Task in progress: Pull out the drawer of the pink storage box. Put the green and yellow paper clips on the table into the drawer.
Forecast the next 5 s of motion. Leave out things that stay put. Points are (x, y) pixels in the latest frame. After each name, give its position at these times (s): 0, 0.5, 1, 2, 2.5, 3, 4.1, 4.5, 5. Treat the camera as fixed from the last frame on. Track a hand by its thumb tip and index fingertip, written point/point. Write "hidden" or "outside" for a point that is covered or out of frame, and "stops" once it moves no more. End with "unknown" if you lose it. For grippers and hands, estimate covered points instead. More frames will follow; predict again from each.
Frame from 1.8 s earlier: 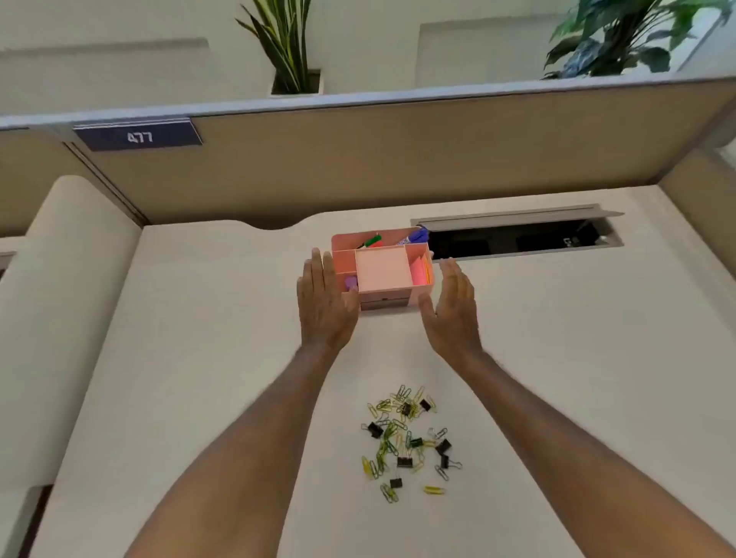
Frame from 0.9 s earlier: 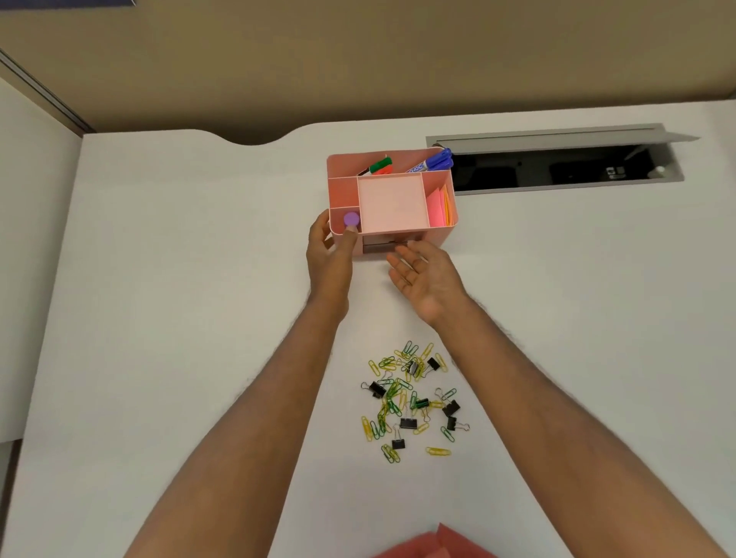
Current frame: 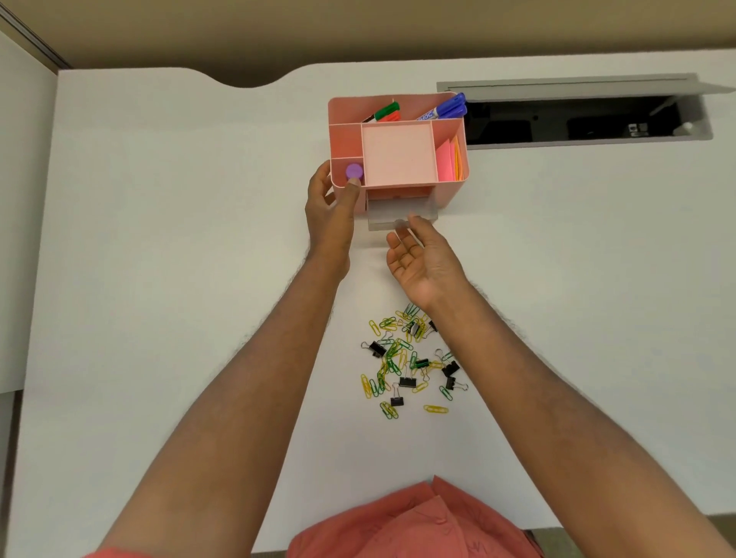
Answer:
bunch of green and yellow paper clips: hidden hidden (416, 326) (429, 339) (440, 331) (428, 289) hidden hidden hidden
bunch of green and yellow paper clips: hidden hidden (383, 326) (389, 335) (387, 326) (386, 316) (398, 217) hidden hidden
left hand: (357, 175)/(334, 164) (356, 175)/(332, 165) (368, 286)/(363, 268) (390, 338)/(388, 322) (386, 339)/(389, 336) (384, 321)/(389, 309) (388, 219)/(394, 211) (390, 346)/(385, 324) (386, 354)/(391, 339)
right hand: (405, 215)/(401, 220) (406, 224)/(399, 230) (431, 289)/(425, 273) (428, 342)/(429, 333) (439, 334)/(436, 330) (436, 290)/(430, 283) (456, 254)/(443, 249) (432, 357)/(426, 349) (404, 375)/(413, 342)

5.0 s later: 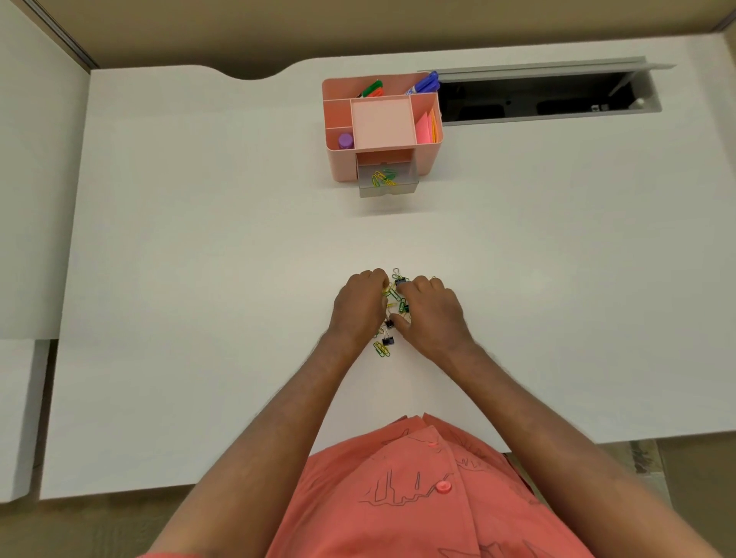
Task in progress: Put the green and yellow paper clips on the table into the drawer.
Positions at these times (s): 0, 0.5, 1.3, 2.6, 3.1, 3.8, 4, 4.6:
bunch of green and yellow paper clips: (400, 301) (395, 297) (404, 307) (396, 165) hidden hidden hidden hidden
bunch of green and yellow paper clips: (388, 292) (384, 294) (389, 295) (384, 163) hidden hidden hidden hidden
bunch of green paper clips: hidden hidden hidden (429, 299) (429, 299) (432, 297) (434, 300) (424, 261)
bunch of yellow paper clips: hidden hidden hidden (390, 296) (390, 296) (397, 294) (398, 296) (394, 279)
left hand: (378, 298)/(382, 286) (374, 295)/(382, 290) (379, 299)/(385, 293) (377, 160)/(381, 156) (388, 220)/(393, 212) (391, 304)/(390, 300) (389, 302)/(389, 304) (391, 282)/(392, 281)
right hand: (394, 315)/(402, 288) (394, 304)/(395, 292) (406, 311)/(403, 307) (412, 167)/(404, 163) (429, 240)/(422, 235) (430, 302)/(429, 288) (432, 301)/(433, 293) (428, 264)/(424, 261)

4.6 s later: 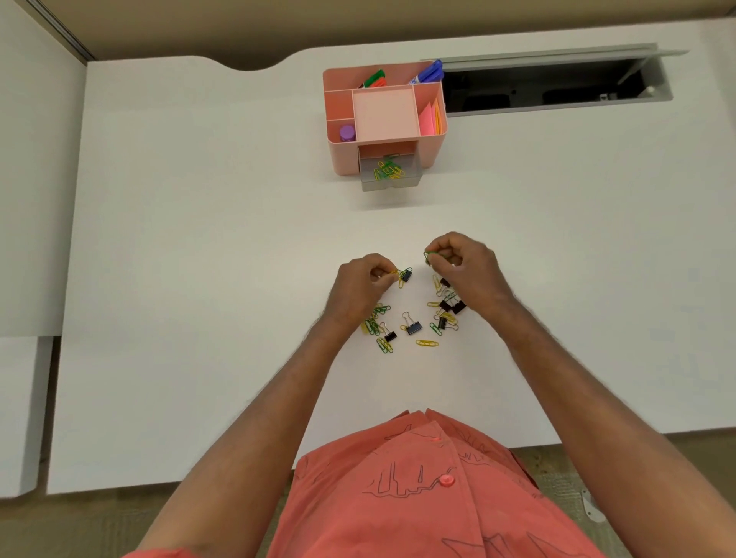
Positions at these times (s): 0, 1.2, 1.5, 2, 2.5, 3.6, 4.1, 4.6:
bunch of yellow paper clips: (398, 274) (388, 162) hidden hidden hidden hidden hidden hidden
bunch of green and yellow paper clips: hidden (375, 312) (375, 312) (385, 307) (406, 292) (416, 176) (388, 163) hidden
left hand: (395, 277)/(395, 276) (377, 168)/(381, 164) (365, 262)/(368, 256) (378, 343)/(371, 322) (394, 323)/(386, 287) (373, 318)/(389, 307) (378, 266)/(381, 266) (373, 153)/(383, 150)
right hand: (432, 259)/(428, 255) (437, 222)/(427, 219) (390, 311)/(389, 294) (385, 310)/(387, 301) (413, 297)/(404, 294) (423, 184)/(416, 173) (406, 154)/(390, 154) (451, 207)/(437, 202)

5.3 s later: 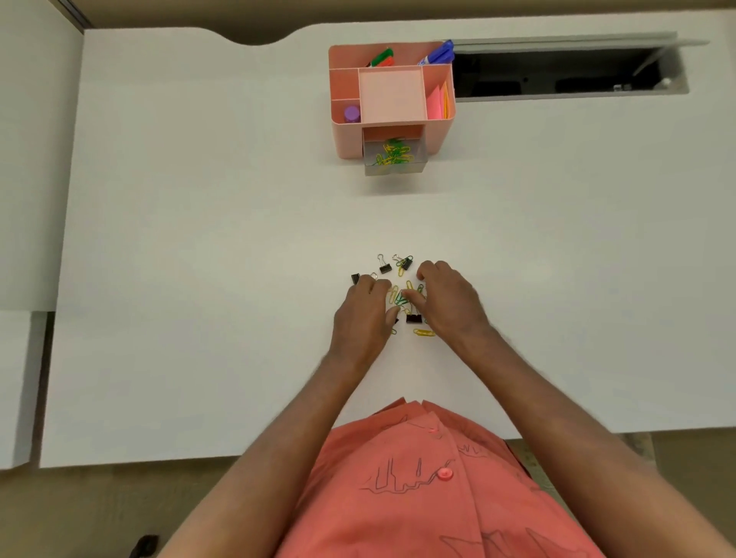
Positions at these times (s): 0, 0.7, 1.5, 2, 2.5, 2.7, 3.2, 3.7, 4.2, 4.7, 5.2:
bunch of green and yellow paper clips: (407, 295) (403, 276) (416, 133) hidden hidden hidden hidden hidden hidden hidden hidden
bunch of yellow paper clips: hidden hidden hidden hidden (377, 216) (391, 146) hidden hidden hidden hidden hidden
green paper clip: hidden hidden (412, 287) (412, 287) (412, 287) (411, 289) (420, 259) (400, 140) hidden hidden hidden
black binder clip: (406, 263) (406, 263) (406, 263) (406, 263) (406, 263) (406, 263) (406, 263) (406, 263) (406, 263) (428, 249) (432, 249)
left hand: (395, 309)/(385, 289) (382, 296)/(392, 289) (382, 294)/(393, 289) (378, 293)/(392, 282) (377, 221)/(382, 218) (381, 149)/(387, 146) (389, 160)/(393, 152) (405, 287)/(406, 274) (397, 277)/(394, 262) (398, 273)/(394, 262) (396, 268)/(399, 273)
right hand: (406, 292)/(421, 279) (421, 294)/(409, 287) (423, 142)/(411, 131) (415, 140)/(398, 138) (424, 288)/(420, 277) (423, 288)/(420, 286) (426, 257)/(428, 256) (412, 138)/(406, 137) (426, 271)/(421, 252) (430, 259)/(432, 246) (434, 278)/(441, 262)

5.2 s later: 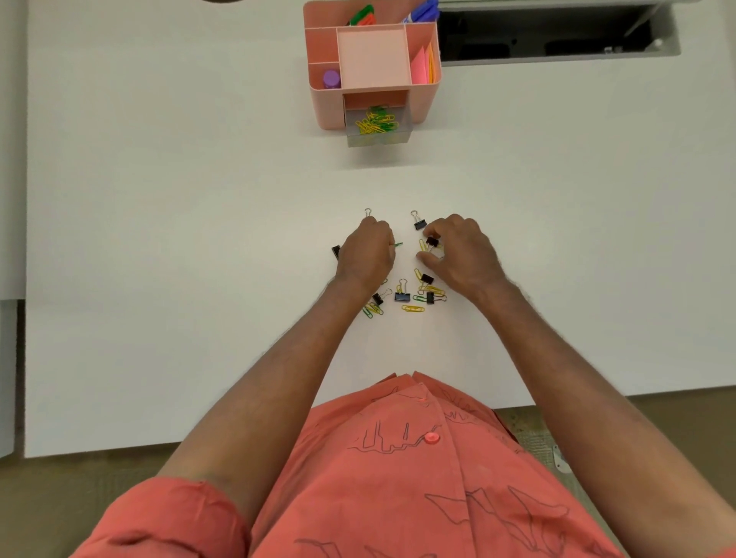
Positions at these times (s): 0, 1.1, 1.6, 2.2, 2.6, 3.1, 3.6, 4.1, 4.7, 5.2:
bunch of green and yellow paper clips: (396, 244) (385, 256) (376, 202) (363, 119) (376, 114) hidden hidden hidden hidden hidden
bunch of green and yellow paper clips: hidden hidden hidden (413, 307) (413, 307) (413, 307) (413, 307) (413, 307) (414, 305) (419, 251)
left hand: (383, 244)/(386, 248) (359, 258)/(368, 254) (359, 265)/(368, 267) (354, 123)/(359, 118) (365, 123)/(372, 117) (366, 306)/(369, 280) (365, 301)/(367, 295) (372, 315)/(370, 295) (368, 309)/(372, 313) (369, 302)/(376, 303)
right hand: (422, 253)/(428, 236) (418, 273)/(423, 271) (412, 243)/(416, 248) (398, 101)/(385, 101) (435, 162)/(422, 157) (399, 297)/(390, 275) (388, 279)/(388, 275) (439, 277)/(435, 279) (419, 308)/(419, 303) (417, 257)/(423, 251)

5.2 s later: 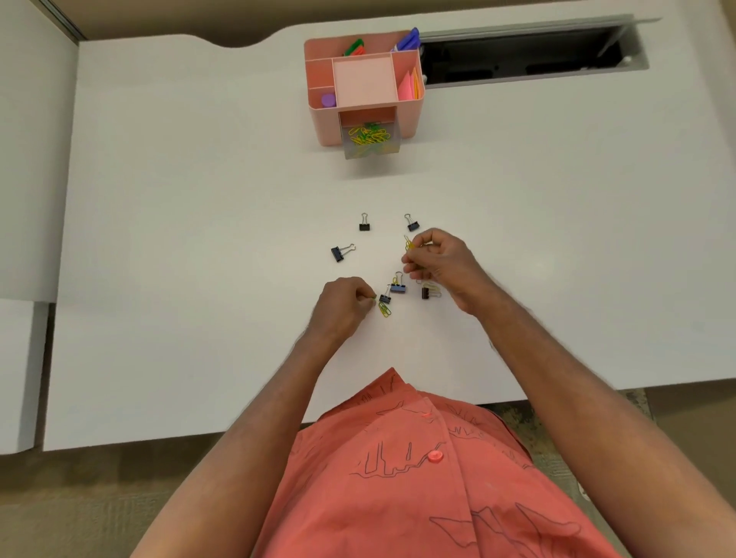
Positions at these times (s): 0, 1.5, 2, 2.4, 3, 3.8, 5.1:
bunch of green and yellow paper clips: hidden (427, 283) (427, 283) (427, 285) (462, 263) (435, 251) (437, 264)
bunch of green and yellow paper clips: (384, 309) (384, 309) (380, 298) (377, 288) (372, 273) hidden (385, 281)
left hand: (366, 297)/(372, 298) (379, 279)/(376, 272) (380, 305)/(375, 302) (367, 306)/(372, 304) (375, 278)/(381, 277) (368, 271)/(378, 268) (386, 285)/(384, 275)
right hand: (408, 250)/(412, 244) (429, 254)/(423, 250) (437, 294)/(438, 277) (433, 286)/(432, 283) (465, 256)/(465, 255) (446, 251)/(449, 249) (440, 263)/(434, 258)

